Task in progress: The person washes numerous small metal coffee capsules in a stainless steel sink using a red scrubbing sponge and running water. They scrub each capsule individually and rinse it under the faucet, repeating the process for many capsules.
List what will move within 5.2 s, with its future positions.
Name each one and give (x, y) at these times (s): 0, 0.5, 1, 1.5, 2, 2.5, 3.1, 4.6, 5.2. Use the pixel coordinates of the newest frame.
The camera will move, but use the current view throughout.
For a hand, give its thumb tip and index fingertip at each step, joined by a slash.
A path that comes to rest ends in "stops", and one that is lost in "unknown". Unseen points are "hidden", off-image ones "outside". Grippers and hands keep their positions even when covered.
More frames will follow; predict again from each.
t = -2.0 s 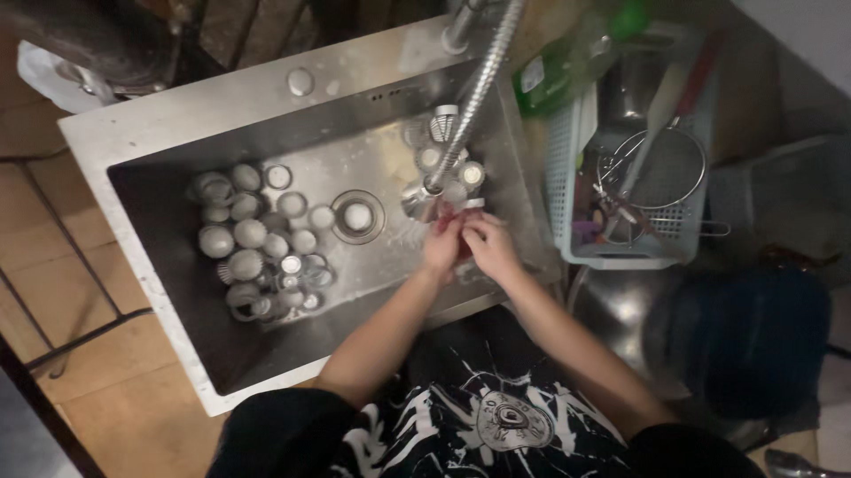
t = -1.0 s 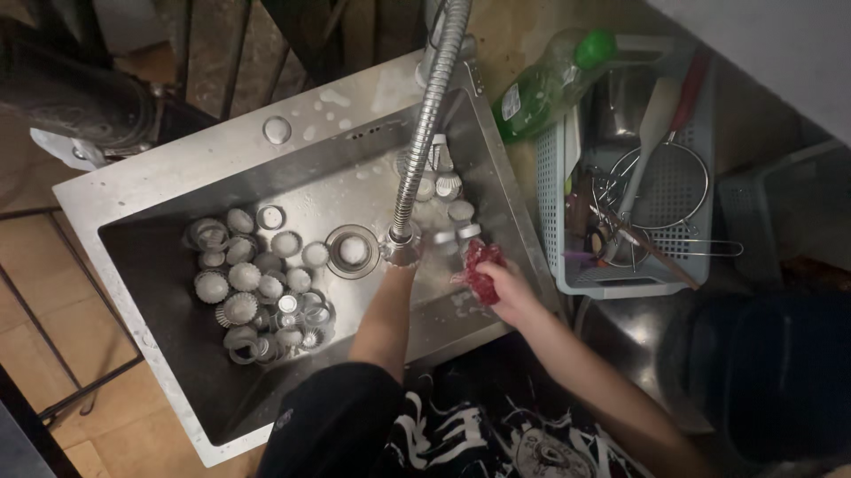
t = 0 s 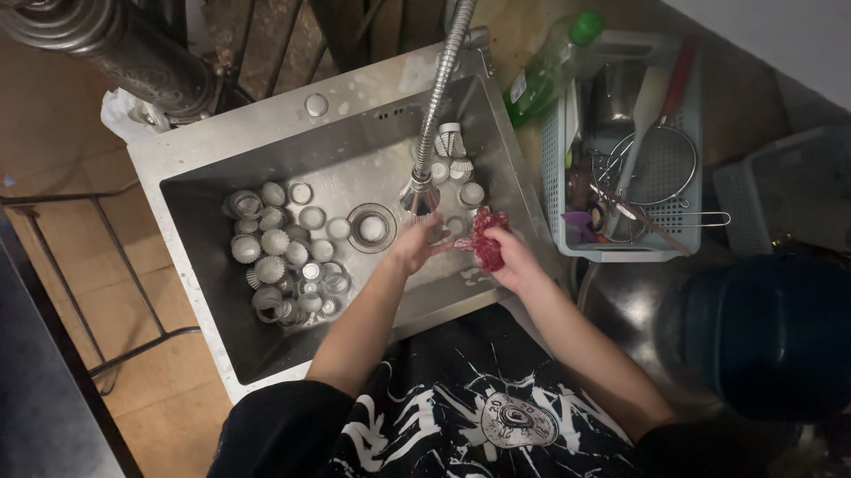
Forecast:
red mesh scrubber: (488, 239) (485, 242) (479, 258) (469, 251) (436, 259) (362, 255) (364, 253) (417, 258) (435, 277)
small fluted metal capsule: (435, 232) (428, 234) (421, 235) (414, 237) (399, 258) (381, 257) (361, 257) hidden hidden
small metal capsule: (372, 228) (372, 228) (372, 228) (372, 228) (372, 228) (372, 228) (372, 228) (367, 210) (349, 232)
left hand: (436, 218)/(439, 215) (431, 231)/(422, 226) (427, 219)/(418, 200) (416, 223)/(406, 214) (387, 224)/(395, 227) (335, 241)/(350, 242) (345, 247)/(353, 258) (374, 232)/(374, 211) (375, 228)/(372, 228)
right hand: (488, 230)/(481, 224) (488, 233)/(480, 228) (479, 232)/(465, 234) (468, 233)/(461, 235) (436, 234)/(425, 246) (361, 276)/(365, 275) (340, 238)/(338, 239) (411, 253)/(405, 247) (430, 270)/(424, 263)

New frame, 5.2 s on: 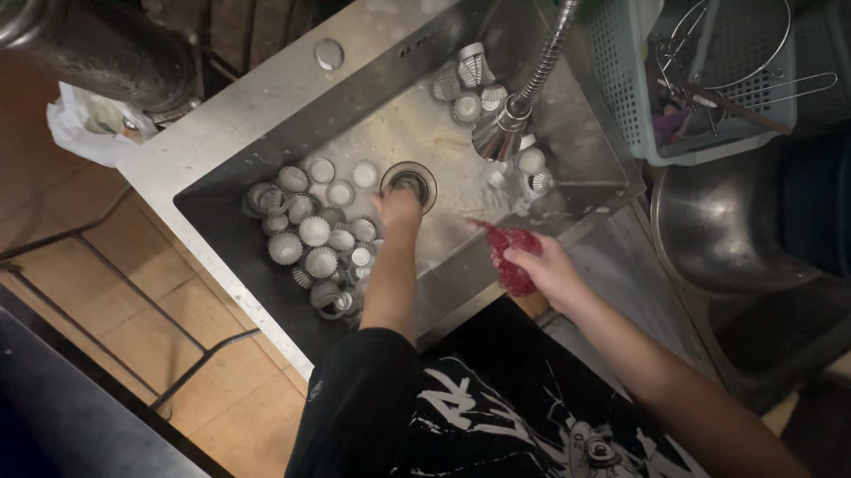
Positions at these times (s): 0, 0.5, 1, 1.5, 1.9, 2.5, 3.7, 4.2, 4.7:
red mesh scrubber: (513, 258) (434, 246) (364, 237) (390, 267) (390, 243) (514, 221) (452, 243) (443, 270) (509, 235)
small metal capsule: (392, 210) (379, 244) (372, 252) (363, 262) (362, 247) hidden hidden hidden hidden
small metal capsule: hidden hidden hidden hidden hidden hidden (446, 242) (420, 252) hidden
left hand: (413, 193)/(408, 192) (367, 229)/(373, 217) (341, 232)/(357, 230) (339, 227)/(336, 223) (363, 246)/(369, 252) (368, 204)/(384, 203) (437, 240)/(452, 250) (417, 258)/(425, 257) (375, 259)/(338, 242)
right hand: (507, 251)/(495, 242) (427, 219)/(417, 216) (366, 254)/(362, 249) (366, 243)/(359, 227) (373, 225)/(371, 218) (486, 198)/(476, 203) (451, 243)/(442, 244) (419, 245)/(410, 244) (502, 203)/(492, 217)

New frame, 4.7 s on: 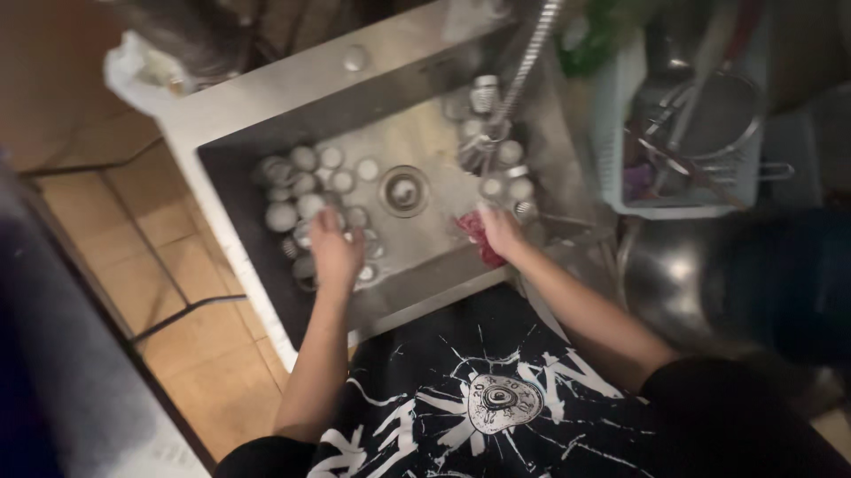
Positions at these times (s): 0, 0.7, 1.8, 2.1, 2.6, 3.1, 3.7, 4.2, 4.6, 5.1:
red mesh scrubber: (480, 236) (590, 233) (551, 236) (551, 235) (549, 239) (516, 214) (533, 229) (422, 234) (394, 257) (398, 244)
small metal capsule: hidden hidden hidden hidden (463, 187) (474, 189) (457, 194) (378, 226) stops
left hand: (360, 229)/(332, 209) (498, 192)/(486, 181) (481, 197)/(460, 166) (474, 187)/(460, 162) (468, 180)/(455, 166) (488, 189)/(473, 174) (460, 193)/(457, 184) (374, 229)/(367, 226) (345, 218)/(369, 212) (365, 217)/(378, 205)
right hand: (477, 206)/(468, 219) (589, 202)/(579, 199) (547, 206)/(538, 207) (547, 205)/(538, 205) (543, 207)/(534, 207) (510, 220)/(504, 175) (538, 190)/(525, 204) (419, 223)/(412, 211) (373, 240)/(378, 237) (381, 225)/(383, 232)

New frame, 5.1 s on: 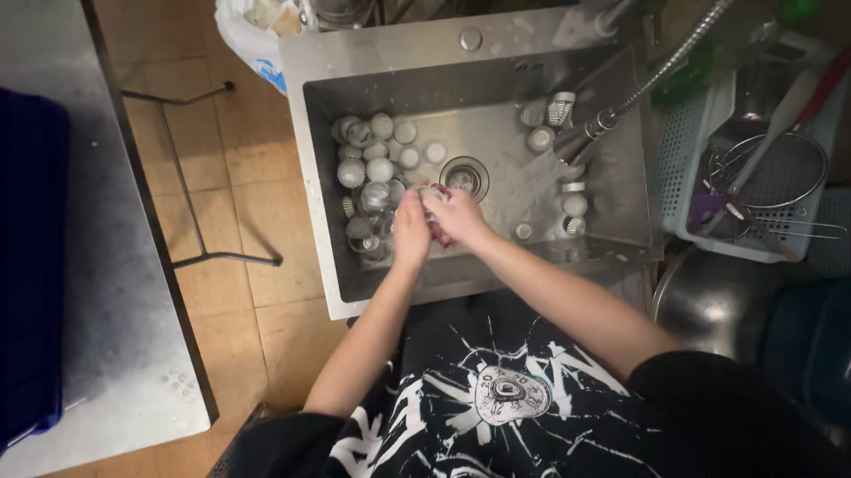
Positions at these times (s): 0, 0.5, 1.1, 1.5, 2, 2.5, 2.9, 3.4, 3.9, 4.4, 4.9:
red mesh scrubber: (439, 227) (463, 214) (561, 264) (592, 240) (549, 226) (459, 197) (459, 208) (474, 203) (458, 232) (612, 219) (621, 243)
small metal capsule: (523, 231) hidden hidden hidden (510, 205) (489, 205) (472, 204) (451, 204) (397, 193) hidden hidden
left hand: (415, 193)/(429, 184) (348, 201)/(373, 187) (536, 243)/(532, 224) (511, 230)/(510, 222) (504, 186)/(504, 188) (440, 188)/(453, 193) (448, 189)/(459, 182) (454, 198)/(447, 200) (397, 191)/(416, 204) (543, 218)/(534, 206) (583, 225)/(580, 208)
right hand: (428, 205)/(425, 212) (446, 214)/(455, 216) (565, 277)/(574, 272) (579, 248)/(579, 244) (543, 216)/(538, 211) (458, 200)/(456, 211) (465, 213)/(466, 215) (477, 183)/(476, 176) (453, 220)/(449, 227) (619, 196)/(611, 197) (627, 228)/(618, 229)

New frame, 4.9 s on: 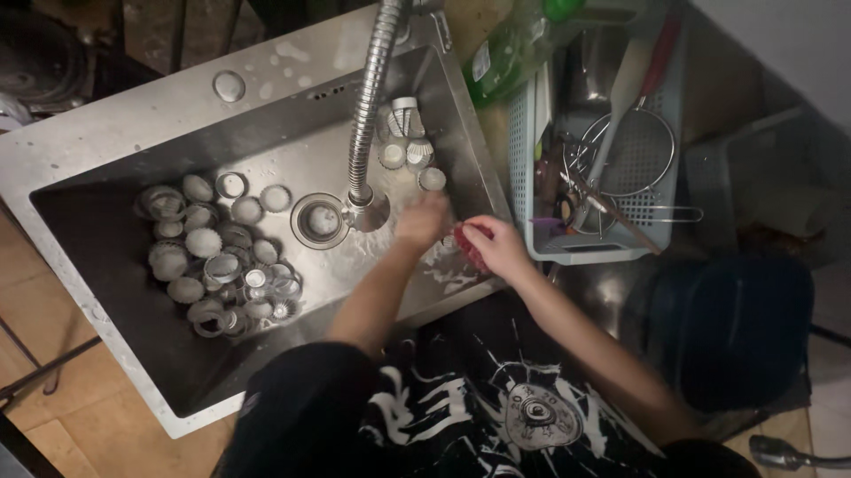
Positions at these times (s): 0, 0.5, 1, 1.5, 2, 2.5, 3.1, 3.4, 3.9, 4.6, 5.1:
red mesh scrubber: (469, 246) (468, 254) (478, 241) (460, 261) (325, 282) (318, 273) (328, 281) (428, 256) (451, 251) (453, 254) (413, 263)
small metal capsule: hidden (387, 229) (394, 220) (354, 232) (306, 280) (304, 280) hidden hidden hidden hidden hidden
left hand: (446, 228)/(439, 211) (393, 242)/(381, 221) (405, 237)/(396, 216) (344, 221)/(356, 222) (289, 273)/(305, 286) (295, 280)/(306, 284) (240, 308)/(212, 311) (372, 253)/(355, 241) (425, 211)/(425, 192) (396, 234)/(387, 226) (387, 248)/(365, 223)
right hand: (468, 230)/(463, 231) (462, 232)/(455, 234) (473, 213)/(468, 217) (474, 222)/(456, 236) (312, 288)/(308, 283) (308, 278)/(303, 276) (321, 293)/(326, 287) (417, 250)/(421, 258) (454, 262)/(456, 255) (449, 253)/(441, 246) (418, 272)/(385, 236)

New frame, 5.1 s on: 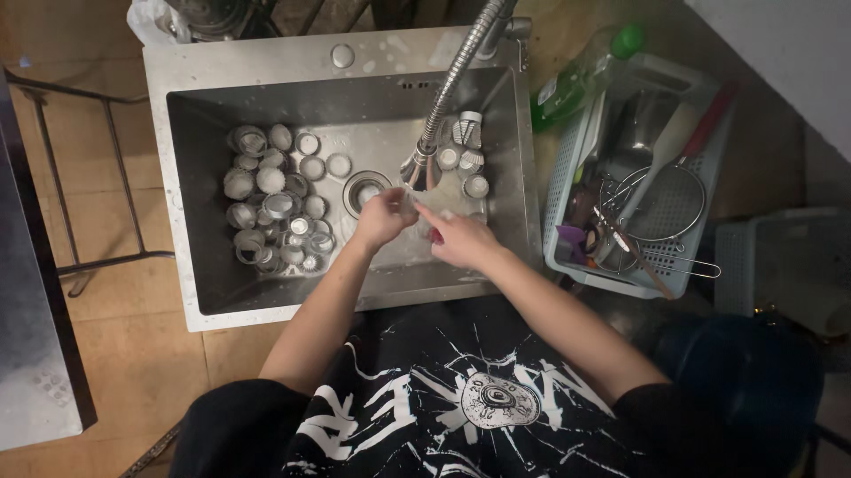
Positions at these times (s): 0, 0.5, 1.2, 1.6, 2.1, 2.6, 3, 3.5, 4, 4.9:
red mesh scrubber: (436, 235) (460, 232) (350, 258) (352, 223) (348, 226) (511, 244) (523, 248) (457, 233) (374, 256) (378, 211)
small metal capsule: (406, 202) (403, 199) (361, 202) (331, 204) (325, 199) (360, 161) hidden hidden hidden hidden
small metal capsule: hidden (414, 219) (414, 219) (414, 219) (414, 219) (413, 214) (412, 209) (411, 204) (401, 223) (382, 259)
left hand: (414, 218)/(399, 191) (409, 198)/(403, 188) (324, 206)/(343, 208) (306, 197)/(328, 189) (314, 197)/(344, 213) (462, 240)/(468, 216) (446, 230)/(447, 230) (412, 203)/(406, 200) (341, 196)/(363, 199) (389, 241)/(390, 242)
right hand: (438, 245)/(417, 203) (449, 233)/(447, 226) (338, 230)/(334, 224) (337, 211)/(334, 200) (342, 230)/(339, 222) (509, 245)/(507, 235) (518, 246)/(514, 238) (469, 206)/(448, 213) (364, 239)/(365, 237) (380, 194)/(377, 190)

